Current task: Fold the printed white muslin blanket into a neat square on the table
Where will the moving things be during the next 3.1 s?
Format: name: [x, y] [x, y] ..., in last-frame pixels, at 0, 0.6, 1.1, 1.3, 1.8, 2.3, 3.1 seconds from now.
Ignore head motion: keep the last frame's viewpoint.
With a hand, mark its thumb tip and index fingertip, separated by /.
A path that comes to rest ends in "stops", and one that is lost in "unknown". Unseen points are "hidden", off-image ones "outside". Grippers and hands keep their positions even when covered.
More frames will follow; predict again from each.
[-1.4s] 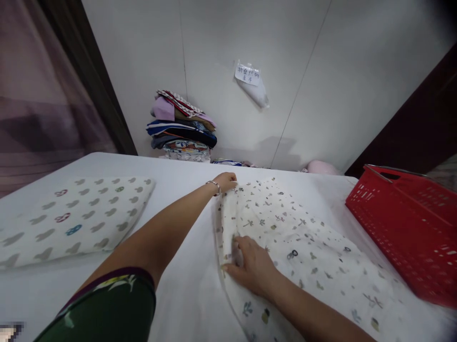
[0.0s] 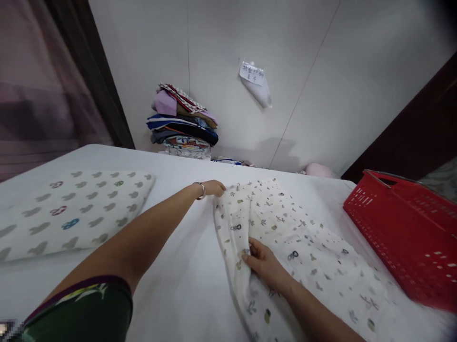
white muslin blanket with small prints: [294, 249] [287, 252] [285, 252] [285, 252] [277, 252] [264, 245] [264, 242]
left hand: [222, 194]/[225, 193] [212, 187]/[206, 187] [204, 199]/[203, 196] [199, 199]/[201, 197] [211, 196]/[204, 200] [209, 195]/[207, 198] [212, 201]/[213, 194]

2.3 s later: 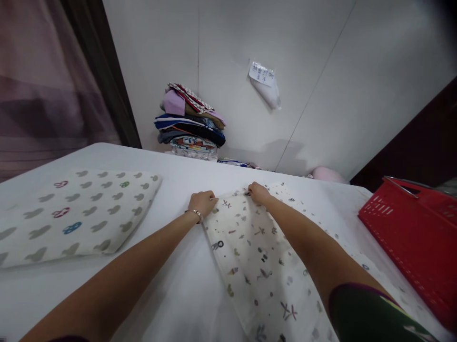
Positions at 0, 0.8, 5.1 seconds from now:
white muslin blanket with small prints: [275, 255] [275, 252] [259, 236]
right hand: [251, 191]/[249, 191] [249, 195]/[246, 188] [313, 217]/[319, 220]

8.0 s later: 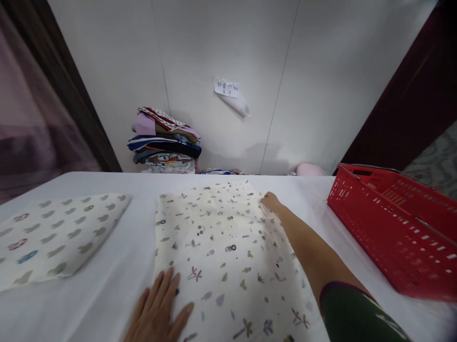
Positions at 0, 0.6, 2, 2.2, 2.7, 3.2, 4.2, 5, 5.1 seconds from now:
white muslin blanket with small prints: [230, 249] [231, 249] [224, 249] [226, 250] [227, 250] [226, 251] [225, 250] [236, 262] [236, 266]
left hand: [183, 312]/[178, 276] [186, 307]/[179, 274] [321, 333]/[310, 319] [314, 314]/[304, 322] [316, 311]/[307, 326] [320, 330]/[311, 308] outside/[315, 316] outside outside
right hand: [262, 201]/[264, 200] [256, 219]/[255, 209] [350, 300]/[341, 295] [351, 297]/[344, 297] [346, 291]/[343, 296] [351, 290]/[348, 293] [340, 291]/[341, 290] [339, 290]/[336, 282] [340, 290]/[335, 283]

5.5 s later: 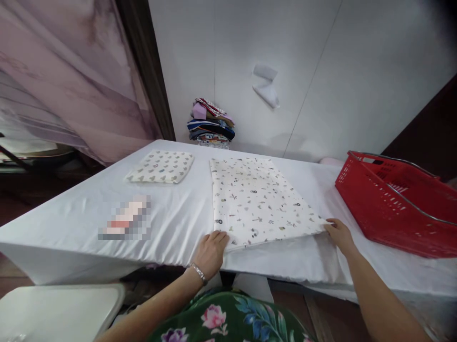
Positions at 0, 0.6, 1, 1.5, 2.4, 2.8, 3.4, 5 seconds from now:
left hand: [219, 247]/[231, 239] [234, 213]/[231, 203] [228, 196]/[222, 189] [207, 240]/[221, 236] [221, 245]/[235, 241] [227, 260]/[235, 241] [224, 187]/[221, 184] [216, 158]/[210, 158]
right hand: [323, 225]/[323, 222] [307, 221]/[306, 211] [295, 227]/[296, 218] [317, 243]/[306, 229] [305, 241]/[294, 226] [264, 238]/[259, 222] [241, 239]/[239, 223] [276, 171]/[282, 172]

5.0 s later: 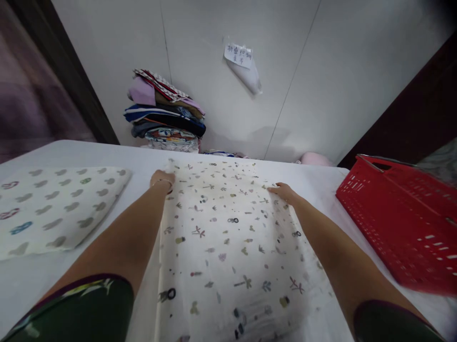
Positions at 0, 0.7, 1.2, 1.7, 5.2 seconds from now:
white muslin blanket with small prints: [231, 228] [235, 233] [219, 265] [208, 269] [212, 234]
left hand: [175, 174]/[165, 173] [182, 287]/[177, 272] outside/[82, 318] outside/[91, 310] [162, 270]/[171, 243]
right hand: [268, 187]/[275, 184] [316, 251]/[310, 240] [305, 326]/[301, 294] [311, 325]/[303, 300] [262, 173]/[263, 168]

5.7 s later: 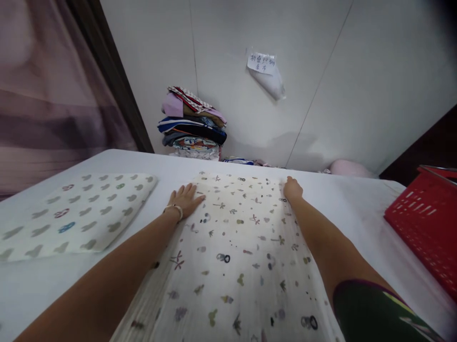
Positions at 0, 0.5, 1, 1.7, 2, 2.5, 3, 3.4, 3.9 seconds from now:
white muslin blanket with small prints: [228, 252] [228, 253] [229, 253] [216, 283] [216, 287] [217, 296] [217, 294] [218, 300] [221, 303]
left hand: [203, 196]/[195, 186] [203, 195]/[196, 185] [208, 221]/[205, 205] outside/[270, 323] outside [336, 340]/outside outside outside outside
right hand: [288, 183]/[288, 179] [264, 199]/[268, 190] [261, 233]/[265, 214] outside/[330, 316] outside outside outside outside outside

